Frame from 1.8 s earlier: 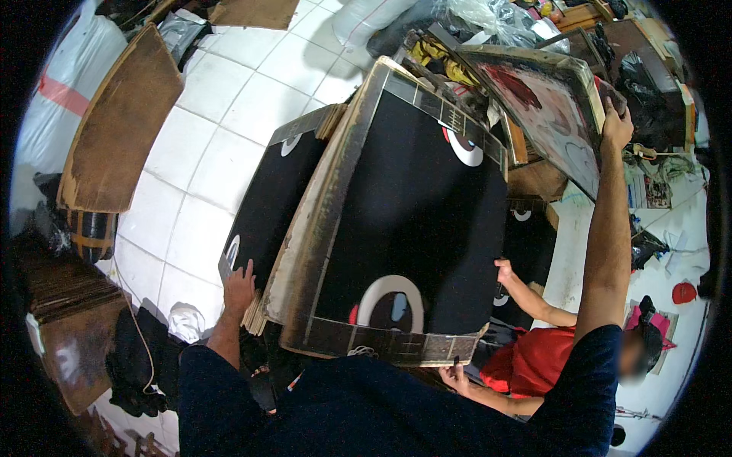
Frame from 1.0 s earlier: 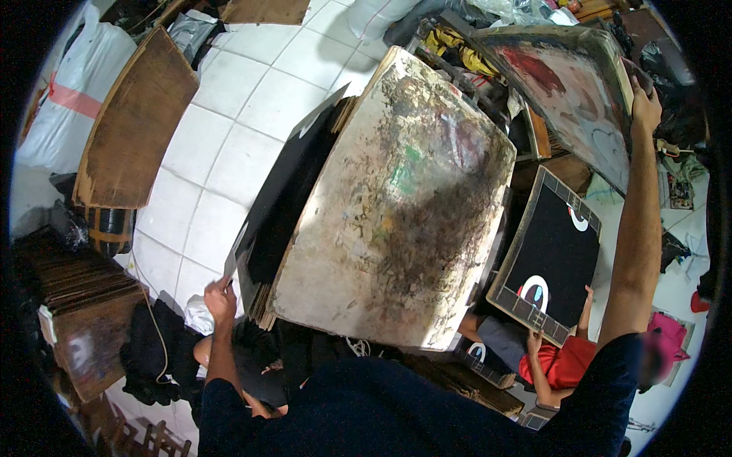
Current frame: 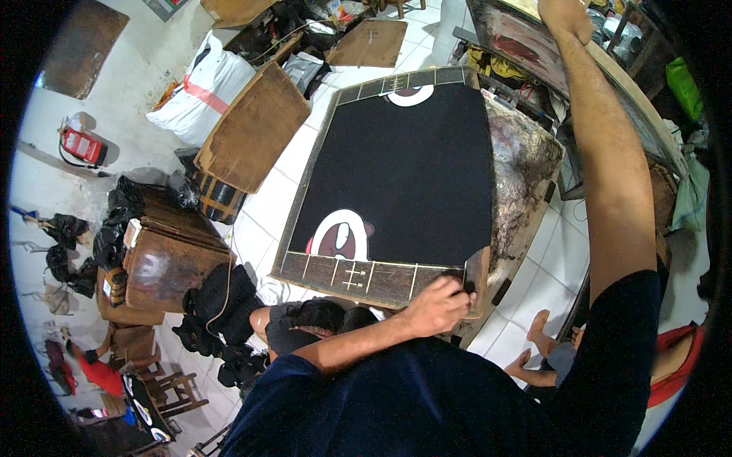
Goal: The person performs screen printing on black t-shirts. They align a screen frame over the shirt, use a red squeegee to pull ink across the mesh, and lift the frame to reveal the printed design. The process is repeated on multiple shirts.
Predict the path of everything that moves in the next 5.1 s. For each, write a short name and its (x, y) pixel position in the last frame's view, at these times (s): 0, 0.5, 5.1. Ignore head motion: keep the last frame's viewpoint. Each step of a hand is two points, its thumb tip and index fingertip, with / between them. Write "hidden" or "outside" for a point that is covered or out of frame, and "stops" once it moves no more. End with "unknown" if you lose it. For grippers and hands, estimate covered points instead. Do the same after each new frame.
screen printing frame: (538, 46) (552, 59) hidden
board with black shirt: (395, 183) (398, 183) (454, 202)
left hand: (464, 312)/(472, 300) (285, 217)/(271, 222) (512, 132)/(500, 114)

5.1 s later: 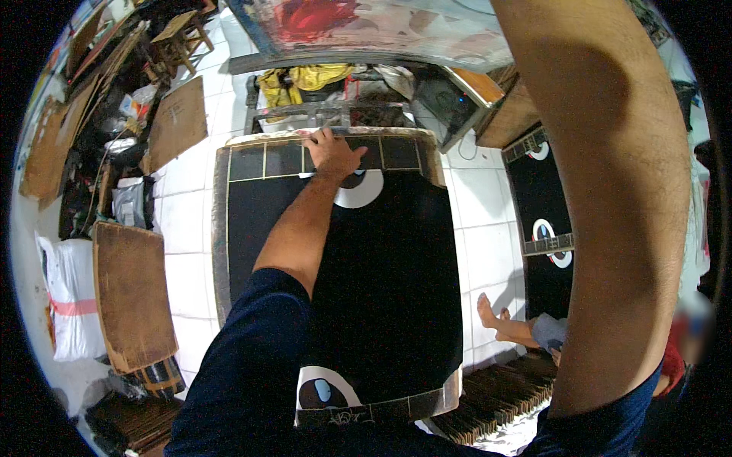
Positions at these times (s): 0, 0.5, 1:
left hand: (363, 154)/(338, 139) (446, 228)/(442, 201) (452, 352)/(463, 330)

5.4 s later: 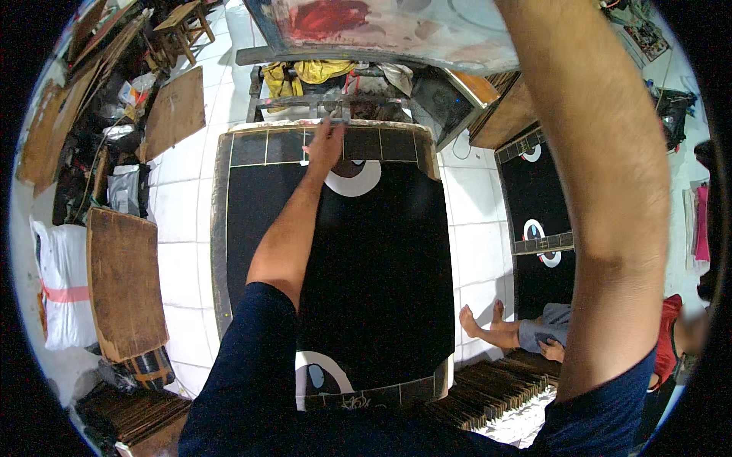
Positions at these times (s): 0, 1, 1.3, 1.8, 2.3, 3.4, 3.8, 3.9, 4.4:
screen printing frame: hidden (372, 194) (372, 192) (364, 192) (360, 193) (354, 194) (359, 201) (358, 202) (352, 102)
red-inked squeegee: hidden (372, 161) (352, 150) (325, 176) (324, 167) (329, 171) (344, 206) (353, 232) (405, 21)
board with black shirt: (337, 263) (323, 308) (323, 308) (323, 308) (323, 308) (323, 308) (323, 308) (323, 308) (307, 284)
left hand: (340, 127)/(330, 119) (315, 294)/(274, 270) (316, 299)/(276, 270) (316, 301)/(276, 271) (318, 300)/(276, 270) (318, 293)/(277, 270) (317, 288)/(281, 264) (313, 287)/(279, 260) (207, 271)/(205, 261)

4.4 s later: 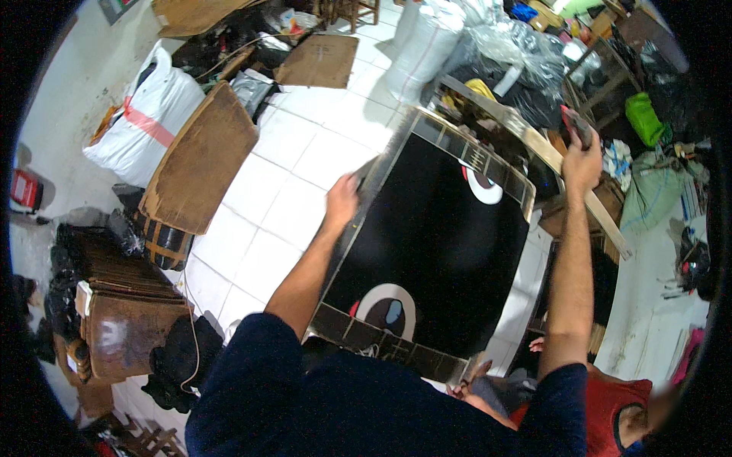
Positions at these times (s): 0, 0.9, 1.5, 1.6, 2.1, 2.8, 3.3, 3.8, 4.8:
screen printing frame: (535, 146) (544, 134) (552, 131) (558, 135) (549, 128) (559, 127) (554, 133) stops
red-inked squeegee: (576, 126) (602, 111) (584, 102) (579, 98) (572, 79) (590, 82) hidden hidden hidden
board with black shirt: (423, 240) (561, 283) stops
board with black shirt: hidden (332, 249) (319, 204) (310, 213) (391, 233) (382, 232) (431, 261) (420, 262) (418, 255)
left hand: (352, 188)/(352, 180) (276, 317)/(275, 311) (308, 181)/(301, 183) (303, 185)/(293, 187) (484, 367)/(491, 356) (269, 265)/(268, 278) (321, 254)/(321, 270) (329, 282)/(312, 271) (329, 275)/(306, 260)
right hand: (576, 132)/(584, 124) (599, 110)/(614, 111) (583, 101)/(592, 98) (578, 99)/(586, 95) (570, 81)/(577, 75) (587, 87)/(598, 84) (597, 102)/(602, 98) (594, 85)/(606, 81) (597, 66)/(609, 69)

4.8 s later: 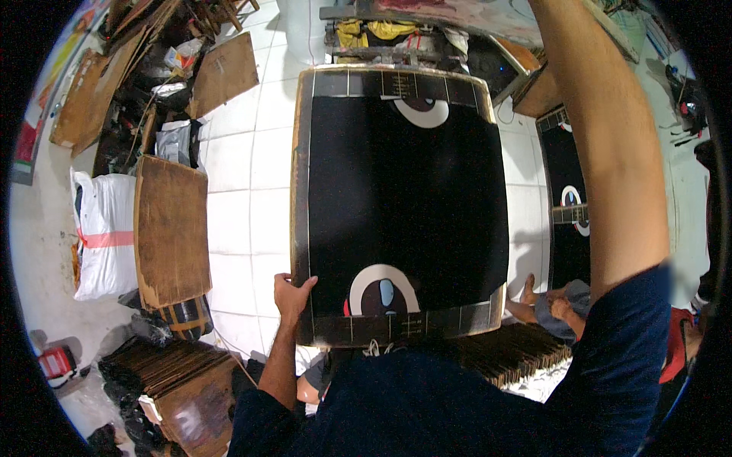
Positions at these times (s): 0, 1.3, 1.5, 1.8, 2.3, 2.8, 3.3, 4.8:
screen printing frame: (463, 16) outside outside outside (442, 124) (435, 125) stops
red-inked squeegee: hidden hidden hidden hidden (413, 117) (395, 105) (390, 92) (416, 125)
board with black shirt: (400, 206) (400, 203) (399, 199) (395, 220) stops
left hand: (314, 279)/(287, 277) (427, 101)/(405, 79) (407, 69)/(382, 64) (362, 63)/(365, 60) (364, 199)/(364, 205) (390, 216)/(355, 186) (389, 217)/(355, 186) (389, 208)/(360, 179)

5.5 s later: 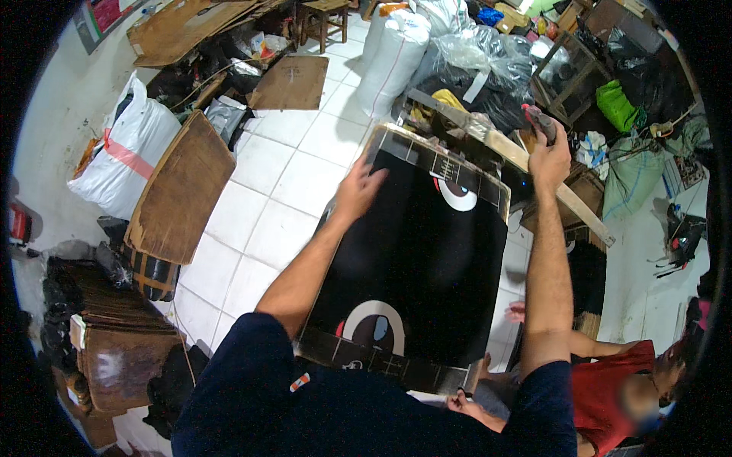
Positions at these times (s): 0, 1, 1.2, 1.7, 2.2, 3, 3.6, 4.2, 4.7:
screen printing frame: (515, 154) (526, 133) (524, 134) (524, 125) (523, 129) (523, 131) (525, 142) (530, 148) hidden
red-inked squeegee: (540, 122) (580, 90) (579, 88) (565, 81) (551, 77) (553, 81) hidden hidden hidden
board with black shirt: (409, 260) (546, 281) stops
board with black shirt: hidden (311, 261) (310, 258) (307, 195) (399, 252) (356, 240) (407, 270) stops
left hand: (376, 182)/(359, 162) (287, 328)/(280, 316) (266, 343)/(263, 337) (282, 211)/(281, 206) (428, 327)/(441, 311) (246, 297)/(250, 308) (297, 295)/(291, 301) (312, 310)/(291, 297) (312, 305)/(287, 291)
right hand: (539, 133)/(550, 120) (573, 88)/(587, 87) (572, 86)/(588, 85) (560, 79)/(573, 76) (551, 81)/(558, 72) (553, 84)/(563, 76) (557, 91)/(565, 88) (559, 72)/(568, 71) (560, 66)/(573, 65)

